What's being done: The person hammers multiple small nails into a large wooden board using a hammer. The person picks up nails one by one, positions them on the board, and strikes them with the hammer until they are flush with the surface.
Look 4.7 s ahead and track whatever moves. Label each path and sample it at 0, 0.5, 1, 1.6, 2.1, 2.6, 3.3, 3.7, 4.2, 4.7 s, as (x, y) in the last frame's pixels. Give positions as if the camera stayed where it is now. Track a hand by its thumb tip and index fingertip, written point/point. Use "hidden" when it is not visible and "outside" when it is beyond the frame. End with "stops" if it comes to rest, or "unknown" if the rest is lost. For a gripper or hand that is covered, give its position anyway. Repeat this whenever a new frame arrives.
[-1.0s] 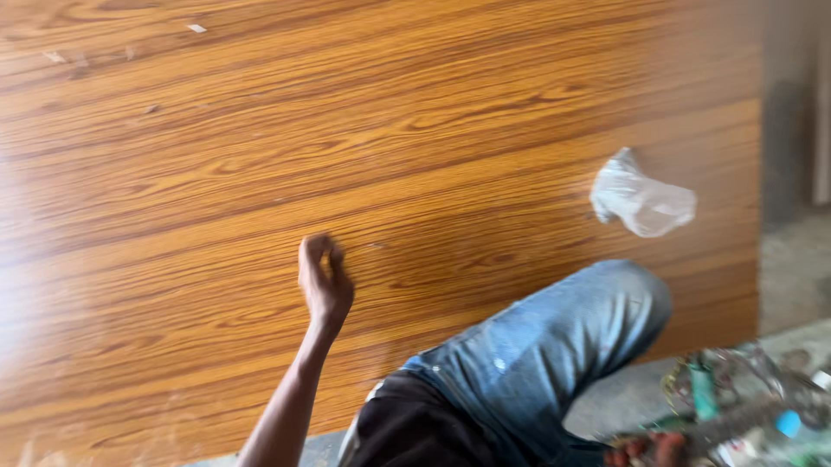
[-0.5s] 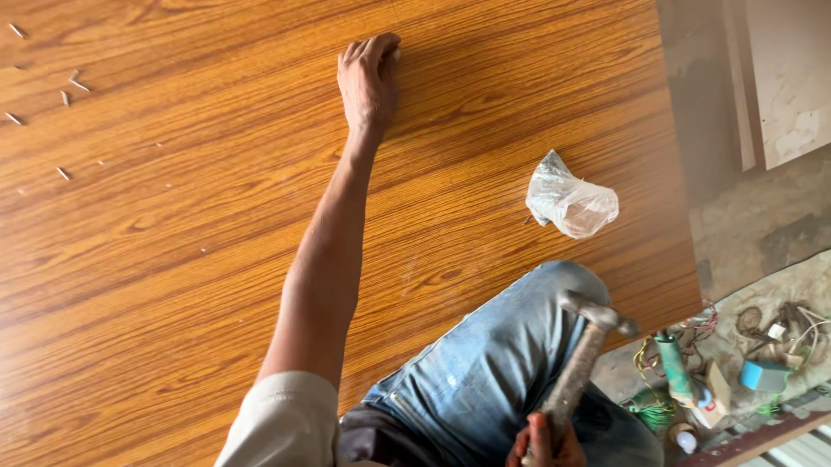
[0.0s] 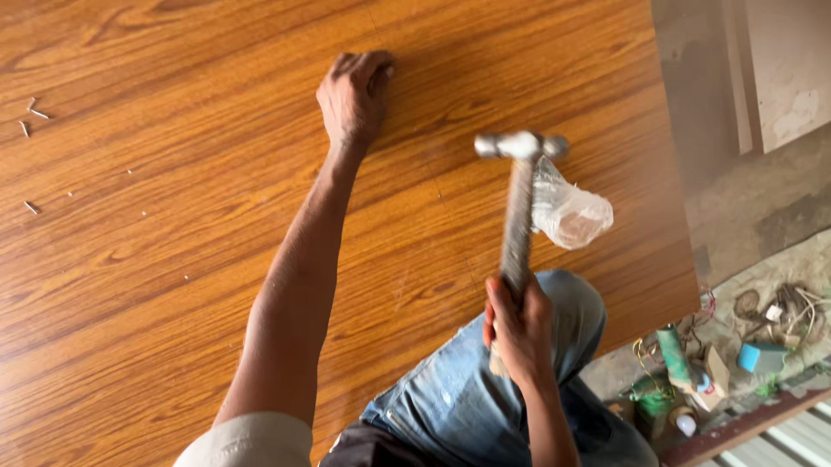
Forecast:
ball-peen hammer: (518, 227) (447, 118) (439, 118) (466, 121) (468, 174) (467, 175) (464, 177) (464, 174) (455, 71) (504, 25)
small metal nail: hidden (378, 65) (389, 64) (402, 62) stops
left hand: (393, 56)/(391, 56) (395, 63)/(380, 54) (345, 63)/(348, 21) (346, 55)/(350, 15) unknown
right hand: (492, 278)/(493, 292) (445, 177)/(467, 181) (451, 164)/(472, 167) (451, 163)/(475, 163) (451, 214)/(469, 221) (448, 211)/(463, 223) (446, 213)/(463, 217) (448, 213)/(465, 219) (444, 129)/(465, 137) (461, 91)/(487, 93)

